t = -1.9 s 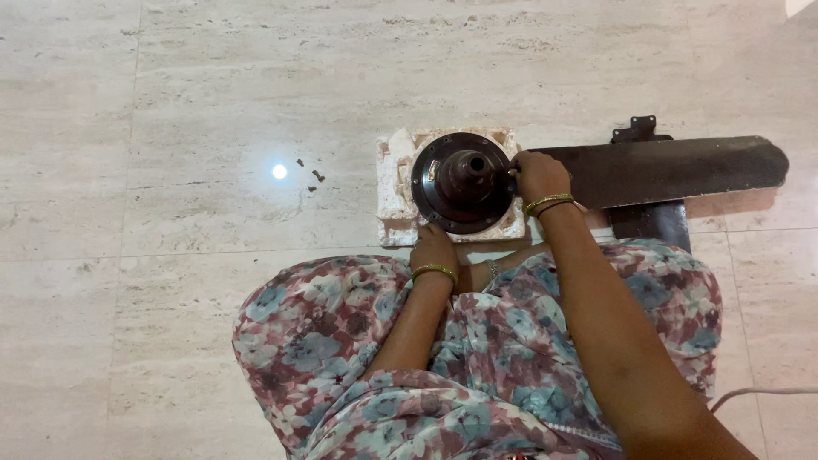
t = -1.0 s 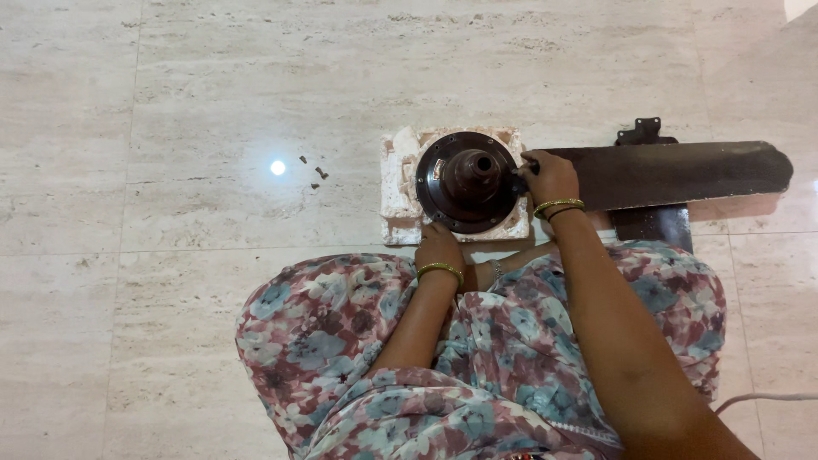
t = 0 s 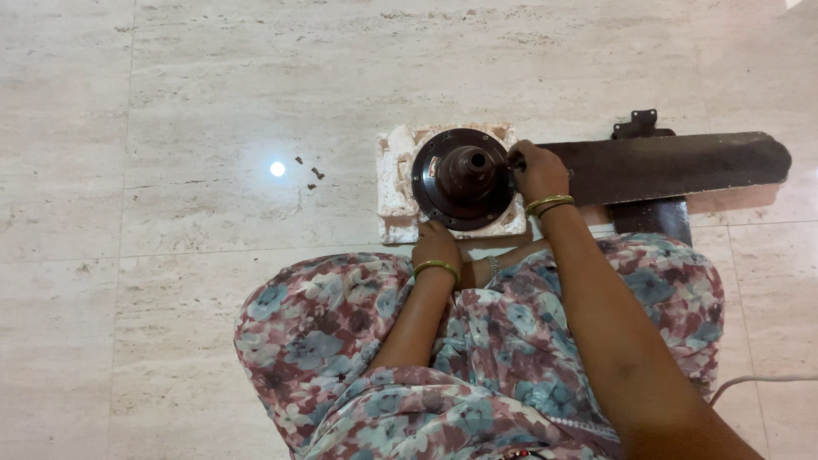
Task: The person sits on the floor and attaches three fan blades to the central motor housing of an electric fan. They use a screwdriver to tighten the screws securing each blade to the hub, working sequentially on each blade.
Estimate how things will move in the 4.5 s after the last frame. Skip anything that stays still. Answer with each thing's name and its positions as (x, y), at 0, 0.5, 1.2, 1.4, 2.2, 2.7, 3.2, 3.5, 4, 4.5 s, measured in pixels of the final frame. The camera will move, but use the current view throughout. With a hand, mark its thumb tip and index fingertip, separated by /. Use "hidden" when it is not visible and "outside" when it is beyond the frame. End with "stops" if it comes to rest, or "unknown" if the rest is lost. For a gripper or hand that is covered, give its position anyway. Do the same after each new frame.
black-handled screwdriver: (523, 165) (522, 166) (517, 166) (517, 167) (527, 161) (547, 154) (568, 147) (582, 143) (573, 154) (542, 148)
right hand: (516, 164)/(514, 153) (511, 167)/(515, 163) (509, 172)/(510, 166) (510, 173)/(511, 165) (516, 167)/(516, 158) (514, 165)/(515, 152) (518, 155)/(519, 143) (564, 135)/(577, 126) (569, 148)/(574, 140) (541, 144)/(543, 137)

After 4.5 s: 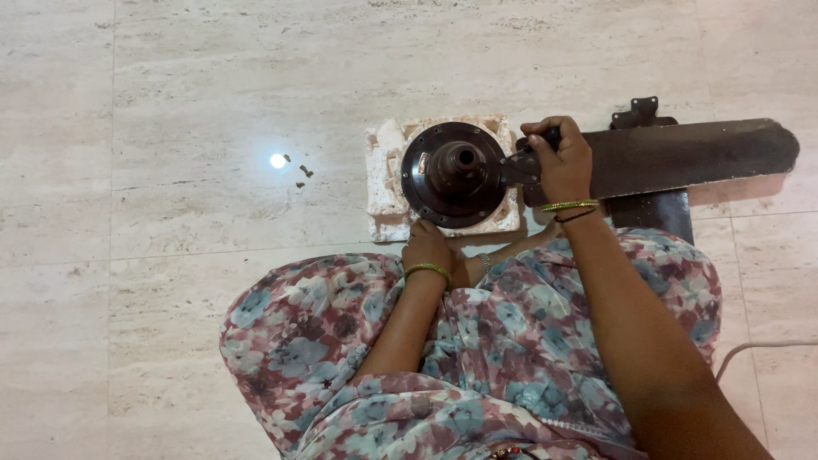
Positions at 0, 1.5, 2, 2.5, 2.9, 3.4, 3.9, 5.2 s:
black-handled screwdriver: (534, 142) (523, 147) stops
right hand: (534, 138)/(536, 130) (514, 139)/(527, 131) (523, 142)/(529, 133) (524, 138)/(532, 128) (520, 143)/(528, 132) (525, 152)/(518, 131) (527, 148)/(522, 134) (525, 142)/(518, 111)

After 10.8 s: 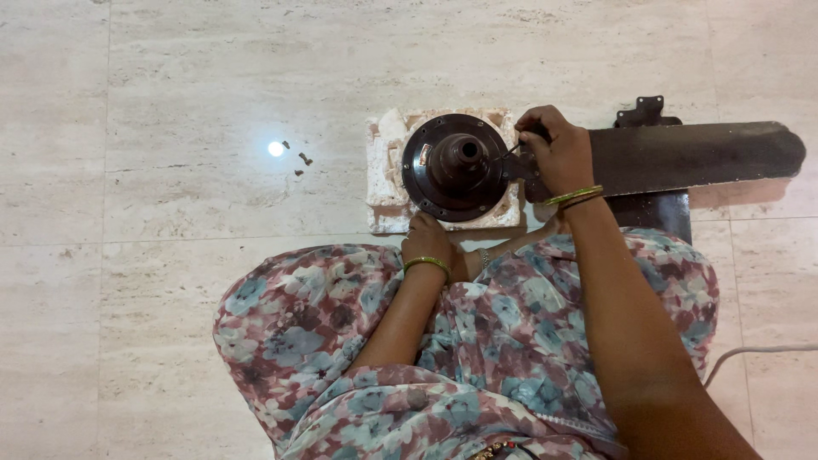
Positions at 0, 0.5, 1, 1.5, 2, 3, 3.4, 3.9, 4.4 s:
black-handled screwdriver: (525, 139) (538, 131) (527, 134) (521, 137) (521, 135) (628, 162) (605, 158) (585, 213) (568, 180)
left hand: (450, 242)/(416, 214) (453, 244)/(417, 215) (454, 246)/(416, 214) (452, 243)/(416, 215) (451, 244)/(414, 215) (273, 170)/(263, 174) (300, 168)/(292, 170) (373, 201)/(354, 202) (392, 226)/(375, 215)
right hand: (521, 134)/(524, 120) (538, 118)/(556, 114) (524, 129)/(535, 119) (519, 136)/(511, 119) (512, 125)/(521, 114) (651, 153)/(668, 152) (622, 145)/(640, 140) (585, 226)/(591, 227) (574, 213)/(579, 211)

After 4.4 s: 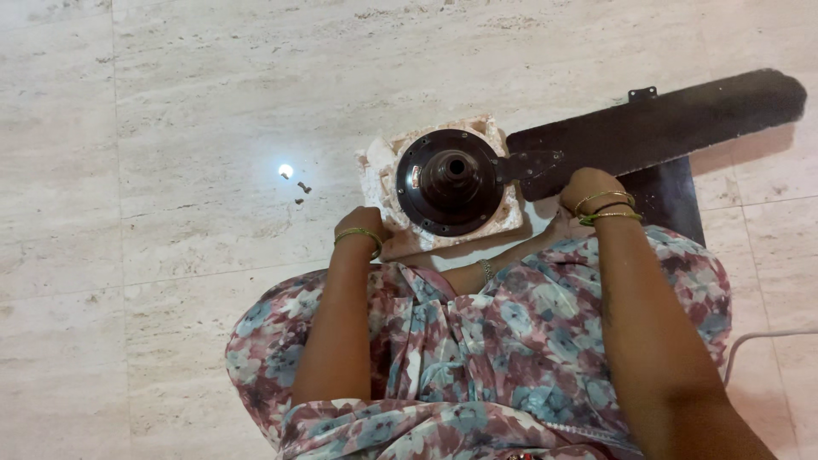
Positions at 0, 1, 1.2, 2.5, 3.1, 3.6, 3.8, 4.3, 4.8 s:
black-handled screwdriver: (562, 171) (523, 111) (508, 98) (479, 121) hidden hidden hidden (640, 192) (631, 188)
round dark fan motor housing: (449, 183) (434, 177) (428, 178) (423, 167) (433, 162) stops
white foam packing block: (440, 189) (428, 186) (423, 188) (426, 182) (437, 177) stops
dark brown fan blade: (653, 132) (519, 37) (479, 30) (370, 37) (382, 41) stops
dark brown fan blade: (663, 208) (663, 208) (663, 208) (663, 208) (663, 208) (663, 208) (650, 216) (634, 213) (632, 185)
left hand: (392, 234)/(376, 225) (421, 259)/(414, 261) (439, 258)/(429, 264) (490, 263)/(468, 245) (488, 263)/(474, 248) (488, 263)/(470, 239) stops
right hand: (572, 204)/(578, 201) (515, 121)/(518, 120) (498, 107)/(497, 89) (468, 125)/(469, 105) (634, 112)/(631, 134) (616, 182)/(679, 157) (589, 193)/(663, 143) (588, 196)/(632, 128) (562, 220)/(532, 135)

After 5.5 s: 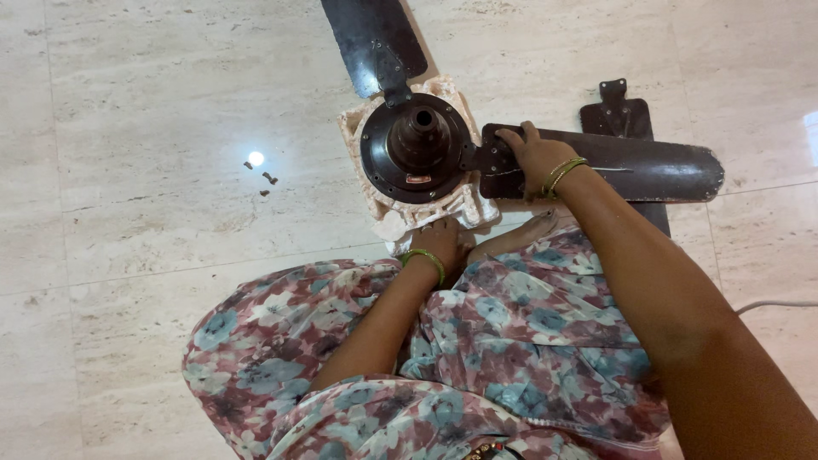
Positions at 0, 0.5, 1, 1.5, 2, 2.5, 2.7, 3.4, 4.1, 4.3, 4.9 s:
dark brown fan blade: (598, 166) (598, 171) (599, 170) (597, 181) (597, 182) (597, 182) (597, 183) (593, 188) (604, 197) stops
left hand: (469, 248)/(449, 222) (471, 247)/(450, 221) (469, 248)/(450, 221) (467, 251)/(450, 225) (468, 248)/(450, 224) (468, 248)/(452, 226) (468, 247)/(449, 223) (251, 180)/(244, 176) (265, 193)/(259, 190) (267, 187)/(263, 189) (271, 179)/(265, 175)
right hand: (532, 207)/(499, 130) (513, 204)/(505, 123) (511, 207)/(502, 120) (507, 213)/(499, 126) (507, 211)/(501, 124) (507, 211)/(500, 124) (507, 212)/(500, 125) (489, 173)/(505, 129) (475, 169)/(486, 151) (475, 170)/(485, 151) (472, 171)/(479, 152)

